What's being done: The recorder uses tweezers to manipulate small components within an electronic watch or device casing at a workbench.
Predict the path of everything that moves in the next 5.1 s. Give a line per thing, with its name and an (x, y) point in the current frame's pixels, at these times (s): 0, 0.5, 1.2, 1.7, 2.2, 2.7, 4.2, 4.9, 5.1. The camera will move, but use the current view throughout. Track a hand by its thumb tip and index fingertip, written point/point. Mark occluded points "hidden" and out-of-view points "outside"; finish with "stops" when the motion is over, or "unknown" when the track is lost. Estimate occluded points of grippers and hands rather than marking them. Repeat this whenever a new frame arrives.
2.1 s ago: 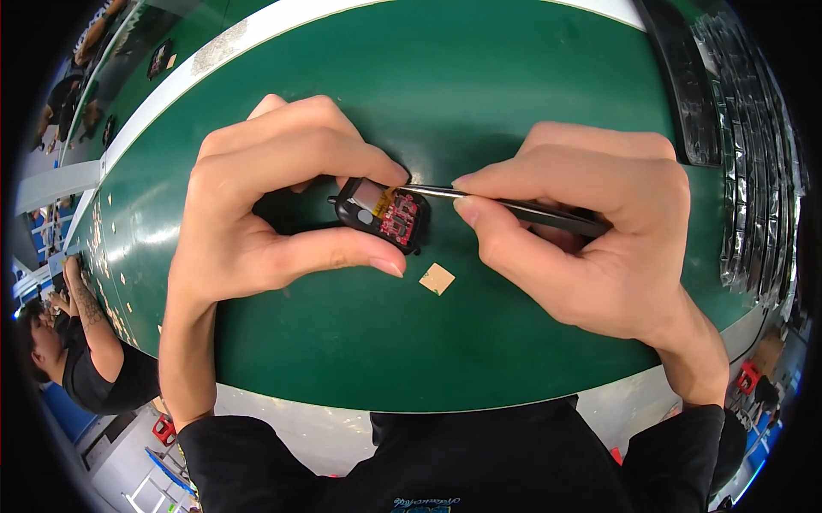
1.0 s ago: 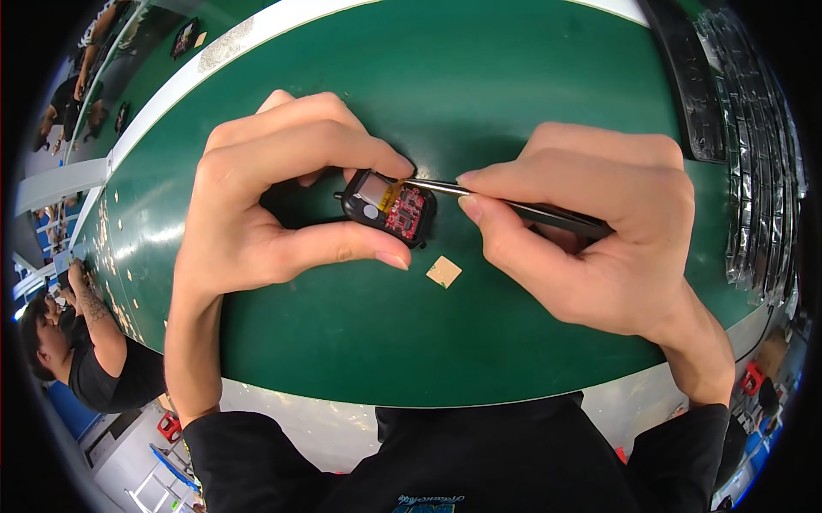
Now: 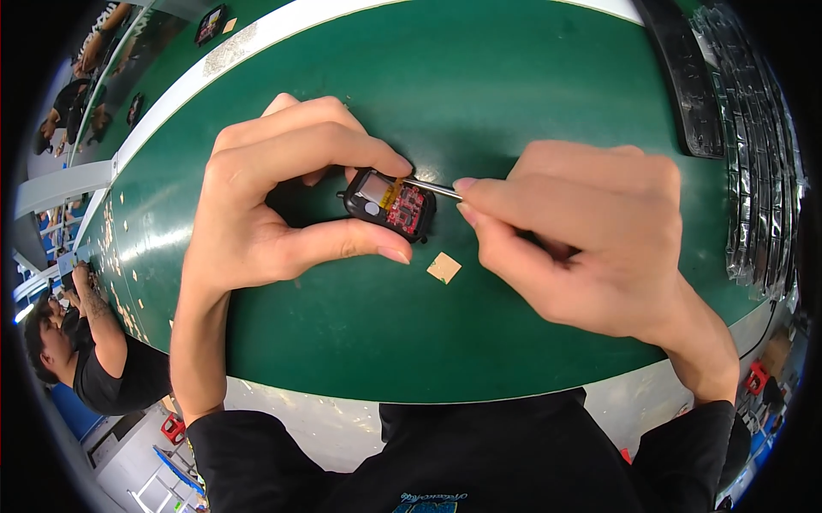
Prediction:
metal tweezers: (495, 208) (525, 158) (490, 133) (468, 119) (486, 116) (492, 118) (507, 198) (501, 197) (498, 195)
black watch casing with red circuit board: (389, 204) (394, 202) (652, 137) hidden hidden hidden hidden hidden hidden
black watch casing with red circuit board: (211, 24) (211, 24) (211, 24) (211, 24) (211, 24) (211, 24) (402, 212) (399, 209) (398, 206)
left hand: (388, 279)/(383, 166) (396, 246)/(395, 168) (612, 205)/(638, 57) unknown
right hand: (491, 203)/(478, 201) (514, 157)/(506, 140) (486, 111)/(483, 98) (474, 127)/(474, 129) (476, 129)/(465, 125) (492, 125)/(483, 116) (517, 195)/(510, 182) (497, 195)/(487, 185) (495, 194)/(485, 183)

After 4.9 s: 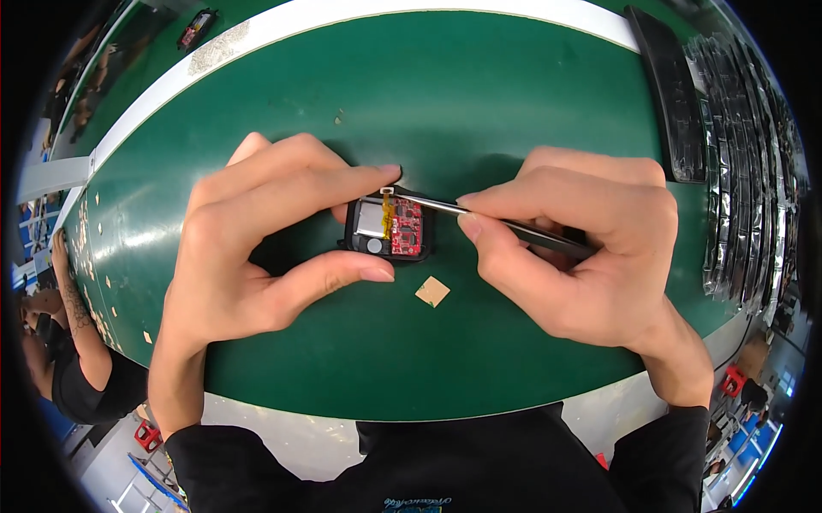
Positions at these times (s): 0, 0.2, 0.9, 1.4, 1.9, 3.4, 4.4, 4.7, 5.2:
metal tweezers: (495, 221) (493, 218) (497, 221) (480, 215) (491, 225) (529, 149) (486, 123) (476, 124) (519, 123)
black watch casing with red circuit board: (388, 227) (390, 226) (398, 225) (390, 226) (378, 237) (378, 226) (784, 172) (789, 180) (789, 180)
black watch casing with red circuit board: (197, 29) (197, 29) (197, 29) (197, 29) (197, 29) (197, 29) hidden hidden outside
left hand: (376, 297)/(372, 177) (376, 290)/(362, 172) (369, 287)/(356, 176) (373, 291)/(358, 177) (365, 307)/(360, 182) (354, 273)/(365, 183) (764, 168)/(776, 144) unknown
right hand: (491, 218)/(482, 207) (489, 217)/(481, 206) (489, 217)/(474, 197) (485, 214)/(465, 196) (484, 226)/(469, 214) (517, 151)/(513, 140) (501, 140)/(493, 142) (486, 139)/(478, 135) (509, 125)/(501, 108)

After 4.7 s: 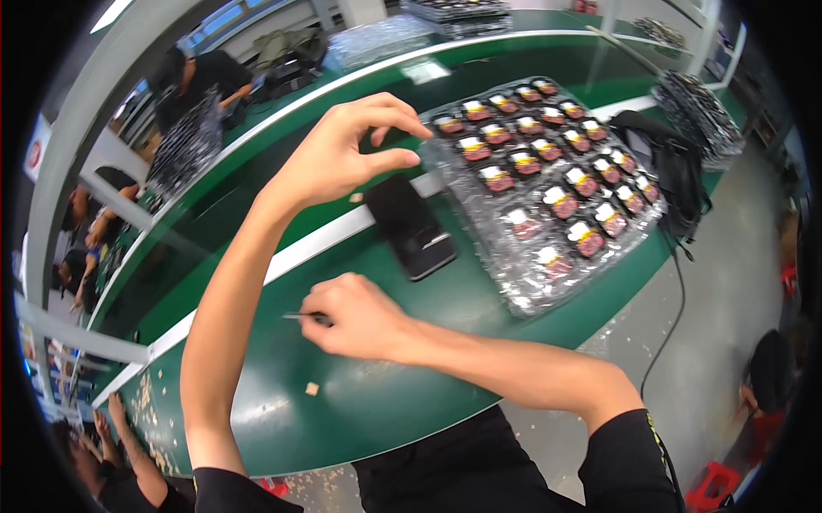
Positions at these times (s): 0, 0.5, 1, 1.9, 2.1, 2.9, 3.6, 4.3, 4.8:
metal tweezers: (308, 317) (324, 308) (328, 282) (323, 313) (330, 326) (337, 336) stops
black watch casing with red circuit board: hidden (266, 239) (320, 351) (317, 360) (309, 352) (309, 354) (306, 351) (303, 354) (303, 357)
left hand: (414, 167)/(422, 141) (284, 250)/(274, 229) (328, 367)/(336, 338) (322, 387)/(312, 344) (318, 381)/(303, 337) (313, 382)/(299, 336) (309, 374)/(294, 335) (305, 382)/(293, 337) (308, 384)/(297, 339)
right hand: (311, 321)/(315, 319) (318, 311)/(316, 305) (323, 284)/(321, 279) (323, 319)/(315, 311) (330, 327)/(320, 322) (336, 337)/(330, 335) (335, 336)/(325, 332) (334, 338)/(322, 333) (337, 341)/(328, 338)

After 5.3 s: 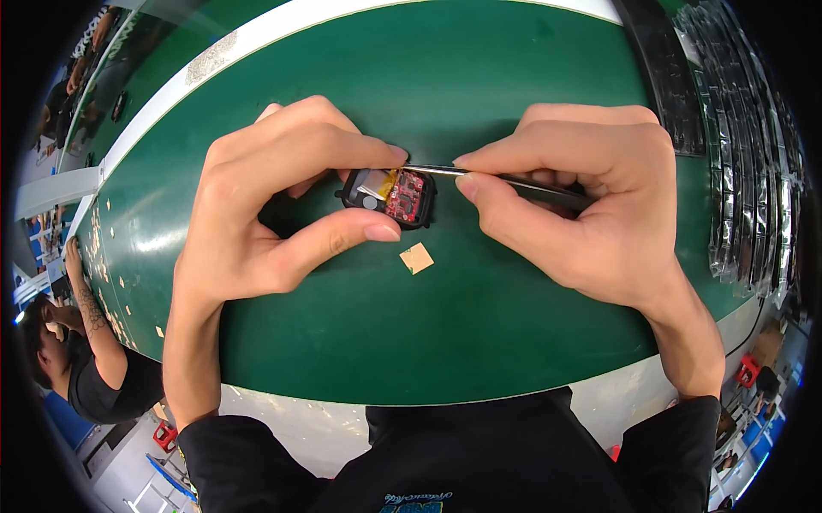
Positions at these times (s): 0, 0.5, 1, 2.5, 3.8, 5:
metal tweezers: (498, 181) (499, 185) (505, 115) (485, 113) (532, 104) (520, 196)
black watch casing with red circuit board: (389, 195) (389, 198) (374, 198) (774, 192) hidden hidden
black watch casing with red circuit board: (119, 105) (119, 105) (119, 105) (119, 105) (424, 208) (404, 205)
left hand: (389, 249)/(382, 156) (384, 246)/(383, 158) (373, 245)/(374, 158) outside (401, 259)/(414, 163) (398, 258)/(383, 161)
right hand: (489, 184)/(475, 176) (494, 187)/(483, 175) (502, 118)/(498, 114) (482, 122)/(476, 109) (522, 107)/(509, 96) (515, 196)/(504, 181)

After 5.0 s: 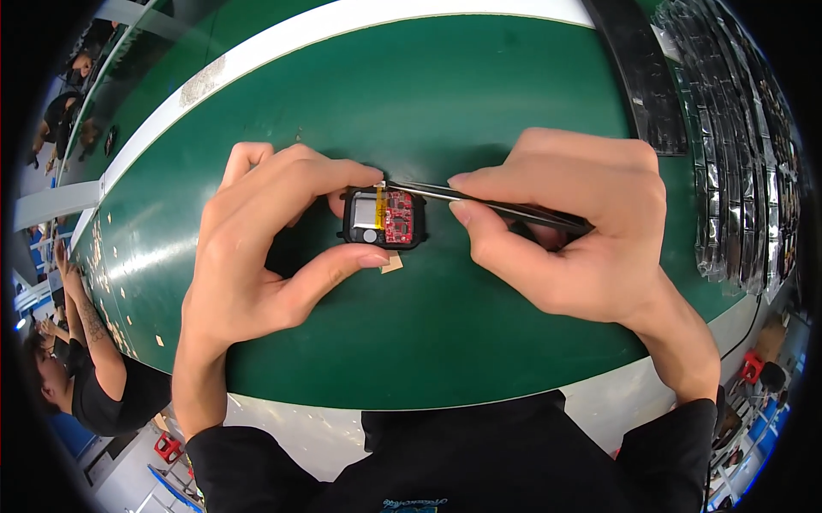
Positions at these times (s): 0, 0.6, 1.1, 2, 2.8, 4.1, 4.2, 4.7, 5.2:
metal tweezers: (489, 205) (480, 206) (479, 212) (483, 210) (467, 214) (481, 228) (481, 228) (475, 235) (472, 235)
black watch casing with red circuit board: (383, 217) (378, 222) (377, 228) (376, 222) (377, 219) (371, 242) (370, 241) (368, 247) (367, 248)
left hand: (377, 267)/(360, 176) (369, 272)/(360, 177) (369, 281)/(360, 191) (366, 276)/(356, 181) (362, 272)/(357, 179) (364, 297)/(355, 197) (362, 297)/(354, 196) (363, 302)/(351, 207) (363, 301)/(353, 209)
right hand: (485, 205)/(472, 191) (476, 209)/(459, 196) (469, 215)/(455, 202) (474, 210)/(464, 197) (473, 211)/(452, 197) (479, 225)/(459, 217) (478, 226)/(458, 218) (467, 226)/(450, 220) (463, 230)/(447, 231)

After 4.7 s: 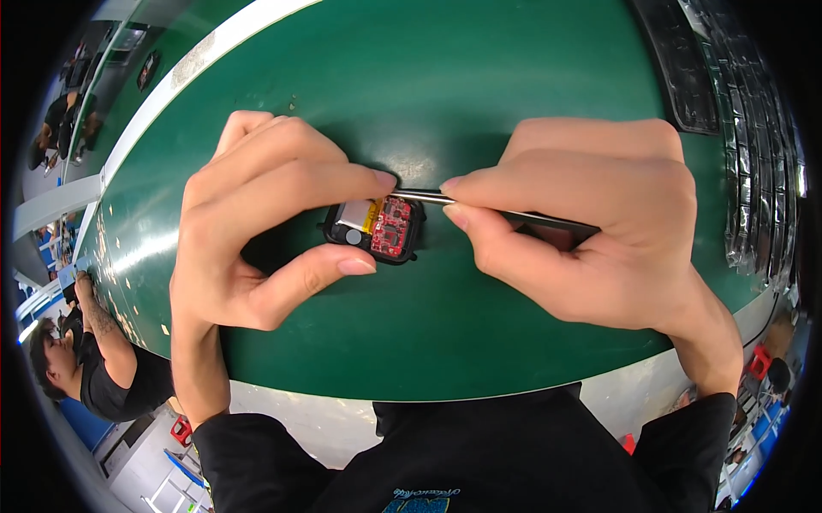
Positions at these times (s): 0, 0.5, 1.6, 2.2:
metal tweezers: (496, 212) (493, 212) hidden (591, 400)
black watch casing with red circuit board: (374, 226) (372, 227) (670, 305) (800, 252)
left hand: (369, 288)/(355, 182) (370, 286)/(357, 184) (601, 334)/(705, 193) unknown
right hand: (487, 202)/(467, 194) (483, 206)/(465, 207) (511, 152)/(529, 139) (604, 406)/(589, 398)

